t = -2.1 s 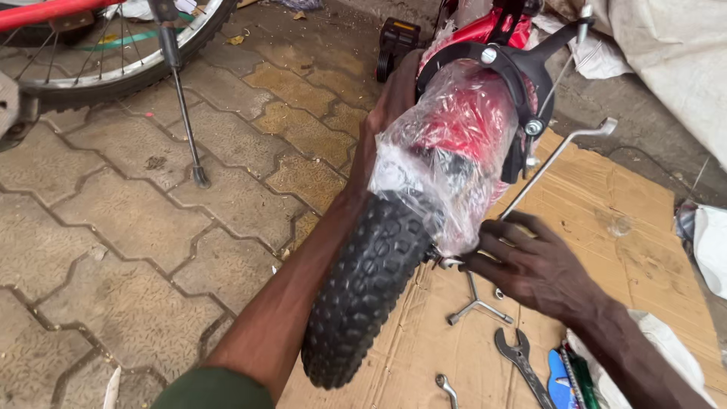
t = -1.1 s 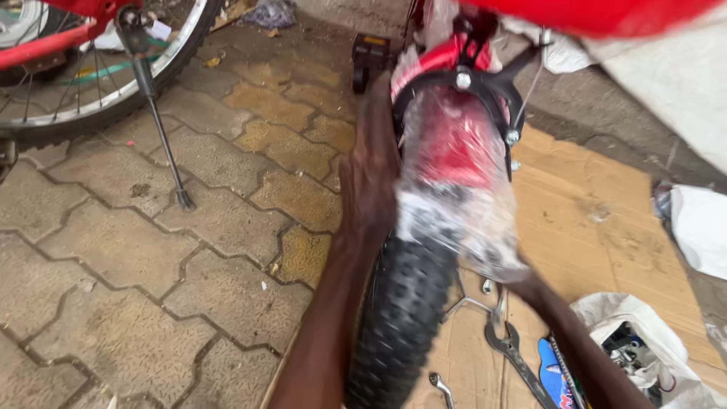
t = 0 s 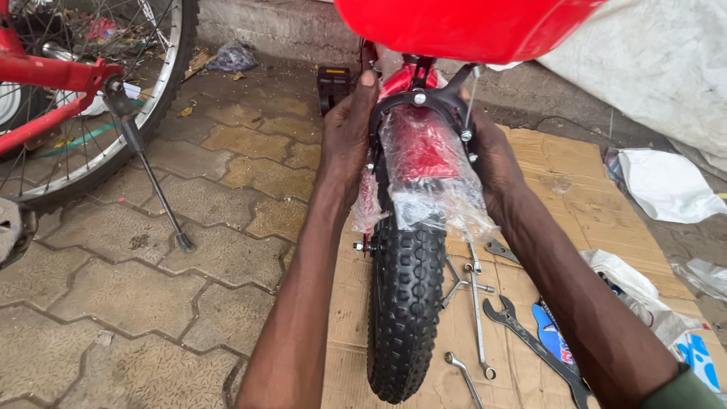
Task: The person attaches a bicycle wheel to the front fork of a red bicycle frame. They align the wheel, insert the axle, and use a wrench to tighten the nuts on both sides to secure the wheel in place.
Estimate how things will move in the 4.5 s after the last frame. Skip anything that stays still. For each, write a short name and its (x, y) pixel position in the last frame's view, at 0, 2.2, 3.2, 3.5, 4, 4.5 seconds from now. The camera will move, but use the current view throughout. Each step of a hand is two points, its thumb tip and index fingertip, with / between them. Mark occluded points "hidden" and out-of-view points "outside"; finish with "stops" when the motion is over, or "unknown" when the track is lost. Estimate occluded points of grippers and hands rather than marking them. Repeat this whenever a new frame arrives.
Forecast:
large dark open-end wrench: (540, 352) (548, 358) (514, 259) (466, 267) (460, 280) (498, 352)
right hand: (472, 97)/(442, 114) (526, 358)/(537, 335) (523, 292)/(521, 277) (471, 269)/(476, 270) (470, 299)/(480, 311) (510, 367)/(513, 355)

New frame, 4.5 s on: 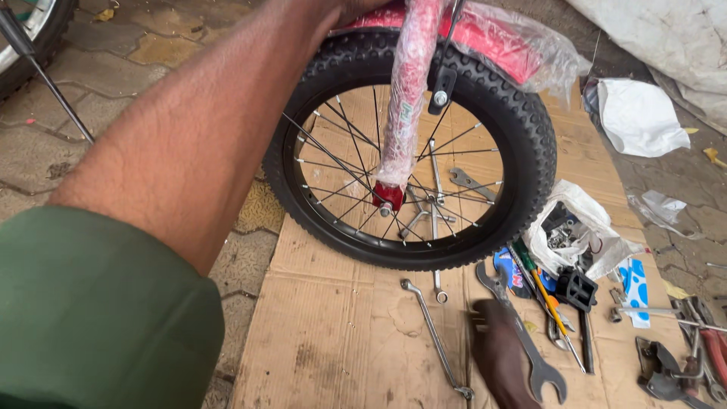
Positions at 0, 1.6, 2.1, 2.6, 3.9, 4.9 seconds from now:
small red bicycle: (409, 80) hidden hidden (417, 108) (427, 102) (410, 115)
long offset ring wrench: (436, 250) (449, 230) (497, 211) (377, 262) (476, 270) (568, 270)
right hand: (471, 319)/(475, 307) (435, 240)/(421, 230) (412, 220)/(419, 230) (376, 257)/(373, 283) (384, 234)/(408, 263) (599, 196)/(558, 220)

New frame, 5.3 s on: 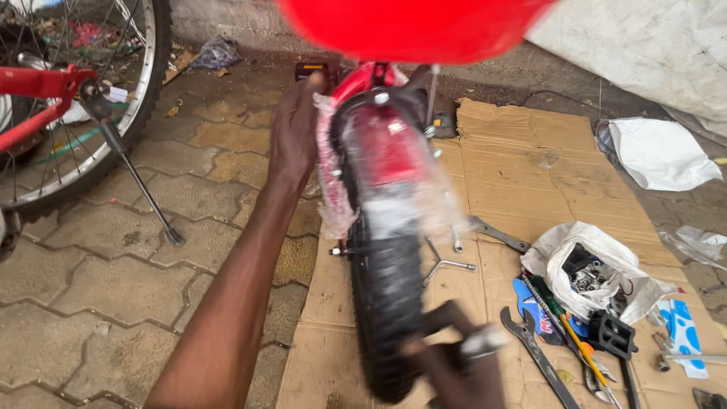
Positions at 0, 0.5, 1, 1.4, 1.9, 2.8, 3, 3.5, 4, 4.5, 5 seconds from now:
small red bicycle: (386, 153) (364, 148) (375, 145) (379, 138) (365, 149) (377, 148) (374, 152) (376, 151) (378, 157) (389, 162) (383, 159)
long offset ring wrench: (460, 344) (442, 156) (433, 121) (456, 107) (462, 286) hidden hidden (419, 314) (413, 321) (417, 314) (422, 305)
left hand: (312, 76)/(325, 91) (301, 91)/(330, 117) (301, 83)/(342, 114) (300, 94)/(327, 123) (344, 196)/(329, 183) (340, 189)/(332, 203) (345, 184)/(340, 203) (341, 189)/(339, 202) (342, 202)/(333, 203) (358, 190)/(351, 206) (347, 193)/(344, 196)
right hand: (417, 340)/(429, 335) (442, 110)/(415, 128) (425, 83)/(401, 88) (446, 99)/(427, 116) (485, 225)/(464, 229) (402, 249)/(388, 252) (398, 251)/(389, 243) (420, 247)/(415, 256) (408, 250)/(405, 275) (425, 282)/(415, 319) (417, 281)/(423, 314)

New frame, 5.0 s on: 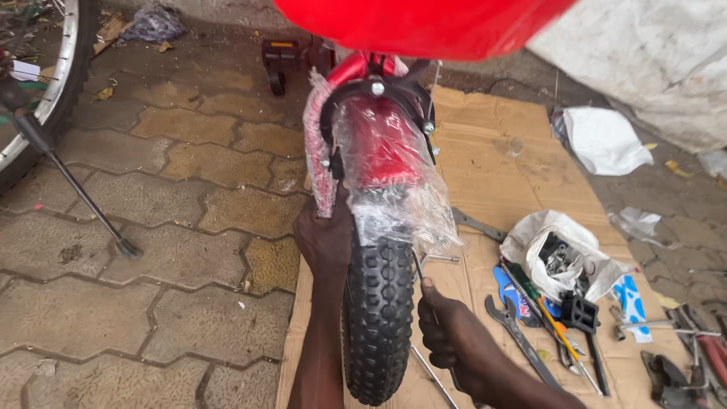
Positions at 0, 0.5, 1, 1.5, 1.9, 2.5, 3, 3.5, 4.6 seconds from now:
small red bicycle: (381, 153) (365, 149) (367, 149) (380, 153) (386, 156) (387, 142) (423, 151) (430, 139) (435, 160)
long offset ring wrench: (432, 309) (435, 296) (409, 285) (413, 279) (462, 308) (539, 270) (555, 327) (454, 299) (469, 311)
left hand: (341, 191)/(335, 194) (335, 206)/(323, 199) (334, 201)/(323, 202) (336, 196)/(331, 192) (350, 194)/(339, 205) (404, 204)/(369, 218) (290, 105)/(286, 104) (343, 69)/(346, 109) (349, 149)/(325, 147)
right hand: (424, 283)/(434, 319) (429, 293)/(433, 324) (403, 284)/(400, 298) (417, 277)/(413, 317) (460, 306)/(456, 347) (523, 294)/(540, 273) (558, 312)/(553, 314) (448, 302)/(450, 297) (491, 330)/(521, 354)

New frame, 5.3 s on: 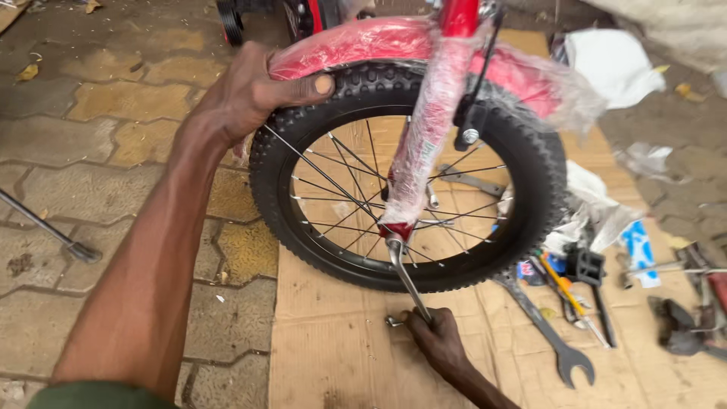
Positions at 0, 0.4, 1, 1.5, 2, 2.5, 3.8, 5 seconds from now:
small red bicycle: (437, 108) (425, 104) (429, 100) (434, 100) (433, 100) (430, 102) (457, 86) (438, 104)
long offset ring wrench: (413, 291) (410, 302) (521, 264) (474, 254) (454, 261) (457, 287) (475, 341) (475, 341)
small silver ring wrench: (432, 197) (432, 197) (432, 197) (432, 197) (432, 197) (432, 197) (457, 198) (594, 262)
left hand: (332, 101)/(317, 89) (329, 97)/(304, 96) (329, 99)/(306, 93) (326, 96)/(305, 88) (325, 101)/(307, 92) (325, 100)/(315, 83) (505, 146)/(479, 116) (432, 108)/(475, 146)
right hand: (405, 315)/(419, 338) (398, 271)/(403, 280) (433, 256)/(435, 256) (507, 262)/(513, 261) (493, 288)/(500, 288) (467, 312)/(505, 328) (456, 237)/(457, 231) (527, 249)/(490, 220)

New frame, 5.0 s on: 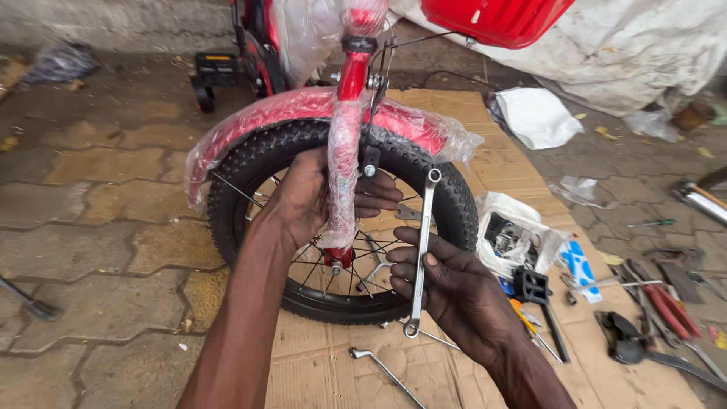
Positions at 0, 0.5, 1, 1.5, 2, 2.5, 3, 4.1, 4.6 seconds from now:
small red bicycle: (345, 142) (343, 136) (346, 129) (351, 140) (346, 144) (337, 140) (342, 136) (337, 140) (329, 138)
small silver ring wrench: (421, 252) (365, 239) (325, 220) (366, 208) (391, 168) (352, 235) (381, 129) (387, 185) (369, 200)
left hand: (343, 145)/(380, 174) (342, 130)/(364, 153) (349, 125)/(371, 152) (352, 134)/(376, 153) (339, 137)/(367, 158) (330, 134)/(357, 154) (324, 129)/(361, 155) (325, 136)/(346, 154) (324, 128)/(345, 148)
right hand: (426, 257)/(402, 236) (389, 241)/(386, 249) (356, 204)/(346, 222) (384, 204)/(395, 218) (412, 160)/(415, 154) (366, 204)/(369, 217) (389, 143)/(395, 134) (397, 182)/(388, 171) (371, 194)/(374, 195)

